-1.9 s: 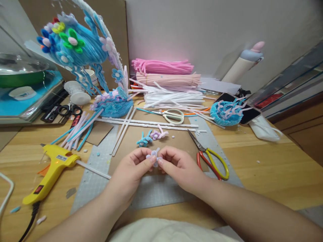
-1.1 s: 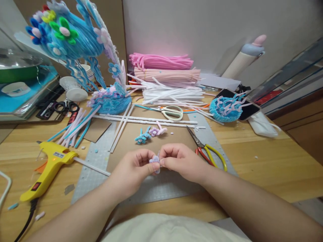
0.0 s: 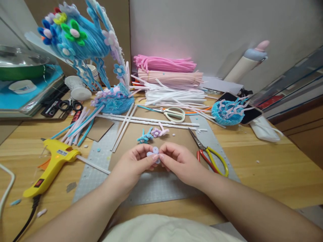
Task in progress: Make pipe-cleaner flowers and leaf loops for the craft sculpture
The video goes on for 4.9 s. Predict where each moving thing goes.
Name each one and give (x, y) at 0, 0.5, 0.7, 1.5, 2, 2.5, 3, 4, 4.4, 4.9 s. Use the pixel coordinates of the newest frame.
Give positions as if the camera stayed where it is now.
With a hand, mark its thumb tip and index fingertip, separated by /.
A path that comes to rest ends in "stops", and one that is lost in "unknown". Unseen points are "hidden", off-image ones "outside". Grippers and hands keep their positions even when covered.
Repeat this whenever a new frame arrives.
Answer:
right hand: (157, 155)/(161, 161) (159, 154)/(163, 159) (159, 154)/(161, 161) (156, 156)/(163, 163) (159, 156)/(164, 162) (159, 157)/(159, 154) (160, 161)/(158, 157) (164, 159)/(160, 156) (162, 159)/(159, 156) (163, 161)/(159, 163)

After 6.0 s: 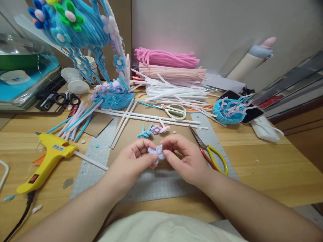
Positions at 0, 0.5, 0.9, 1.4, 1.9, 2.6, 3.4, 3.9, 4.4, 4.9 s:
left hand: (163, 153)/(158, 150) (158, 152)/(159, 153) (160, 153)/(160, 153) (160, 154)/(161, 154) (166, 154)/(160, 153) (164, 155)/(162, 156) (164, 157)/(162, 158) (161, 156)/(159, 157) (160, 151)/(160, 153) (160, 154)/(162, 157)
right hand: (163, 155)/(159, 149) (161, 157)/(157, 155) (162, 158)/(160, 159) (165, 158)/(157, 154) (160, 153)/(159, 155) (162, 158)/(161, 156) (165, 159)/(161, 162) (167, 157)/(160, 152) (162, 157)/(158, 154) (163, 158)/(159, 158)

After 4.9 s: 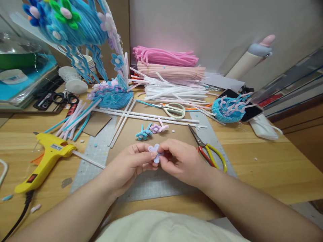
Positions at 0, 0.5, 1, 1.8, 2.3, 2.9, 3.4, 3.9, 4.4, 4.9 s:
lavender pipe-cleaner flower: (154, 153) (155, 151) (156, 147) (159, 147) (159, 152) (158, 149) (159, 152) (156, 148) (158, 150) (157, 154)
left hand: (159, 153)/(160, 156) (161, 153)/(157, 150) (155, 143)/(156, 146) (161, 148)/(157, 155) (156, 155)/(152, 163) (159, 151)/(156, 158) (157, 153)/(155, 156) (159, 152)/(159, 159) (156, 154)/(153, 163) (157, 158)/(153, 164)
right hand: (162, 157)/(157, 156) (162, 155)/(158, 153) (160, 145)/(164, 151) (158, 147)/(160, 148) (159, 157)/(159, 156) (157, 151)/(159, 149) (157, 156)/(159, 154) (156, 149)/(160, 148) (156, 153)/(161, 150) (160, 158)/(159, 157)

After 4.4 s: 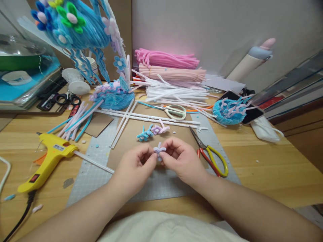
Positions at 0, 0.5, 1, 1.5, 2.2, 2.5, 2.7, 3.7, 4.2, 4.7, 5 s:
left hand: (157, 155)/(154, 164) (158, 159)/(154, 165) (160, 154)/(158, 159) (159, 155)/(157, 159) (157, 160)/(154, 169) (159, 153)/(157, 156) (159, 151)/(156, 154) (161, 150)/(157, 153) (163, 155)/(160, 156) (163, 153)/(157, 155) (162, 153)/(157, 155)
right hand: (158, 155)/(162, 152) (162, 160)/(160, 159) (156, 156)/(162, 153) (158, 156)/(163, 155) (158, 159)/(162, 158) (158, 155)/(161, 154) (159, 151)/(163, 153) (156, 151)/(160, 151) (158, 154)/(163, 155) (159, 150)/(163, 150) (157, 153)/(161, 155)

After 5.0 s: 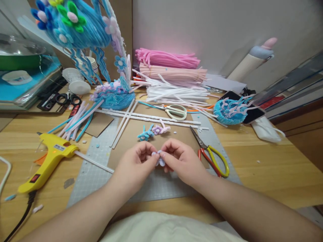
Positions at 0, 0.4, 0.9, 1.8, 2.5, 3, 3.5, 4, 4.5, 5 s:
lavender pipe-cleaner flower: (159, 157) (159, 155) (159, 157) (160, 158) (157, 149) (159, 153) (156, 154) (158, 150) (156, 150) (155, 152)
left hand: (163, 154)/(158, 155) (161, 154)/(157, 156) (160, 157)/(157, 157) (162, 155)/(160, 156) (158, 150)/(155, 150) (163, 152)/(158, 154) (162, 155)/(160, 155) (155, 145)/(161, 150) (161, 150)/(155, 149) (161, 153)/(156, 150)
right hand: (158, 153)/(162, 155) (158, 155)/(161, 156) (157, 157)/(160, 157) (158, 156)/(161, 158) (158, 150)/(162, 151) (160, 149)/(163, 153) (162, 152)/(161, 156) (161, 149)/(157, 152) (187, 132)/(179, 130) (215, 119)/(212, 116)

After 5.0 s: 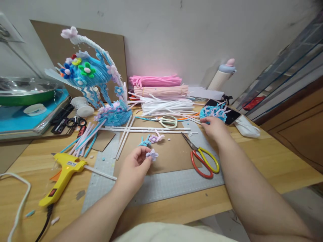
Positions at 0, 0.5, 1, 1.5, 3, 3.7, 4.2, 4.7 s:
lavender pipe-cleaner flower: (152, 155) (153, 159) (154, 160) (155, 160) (159, 150) stops
short white pipe-cleaner piece: (194, 133) (192, 132) (193, 122) (195, 120) (176, 137) (163, 159) (158, 154) (158, 151)
left hand: (157, 156)/(153, 155) (158, 157)/(154, 157) (158, 158)/(155, 158) (159, 159)/(155, 158) (155, 162)/(159, 161) (159, 163)/(161, 170) (160, 155)/(158, 163) (156, 157)/(153, 154)
right hand: (202, 124)/(199, 121) (194, 132)/(195, 133) (193, 125)/(195, 128) (193, 118)/(201, 128) (177, 132)/(179, 134) (163, 154)/(168, 150) (193, 128)/(192, 126) (159, 155)/(157, 159)

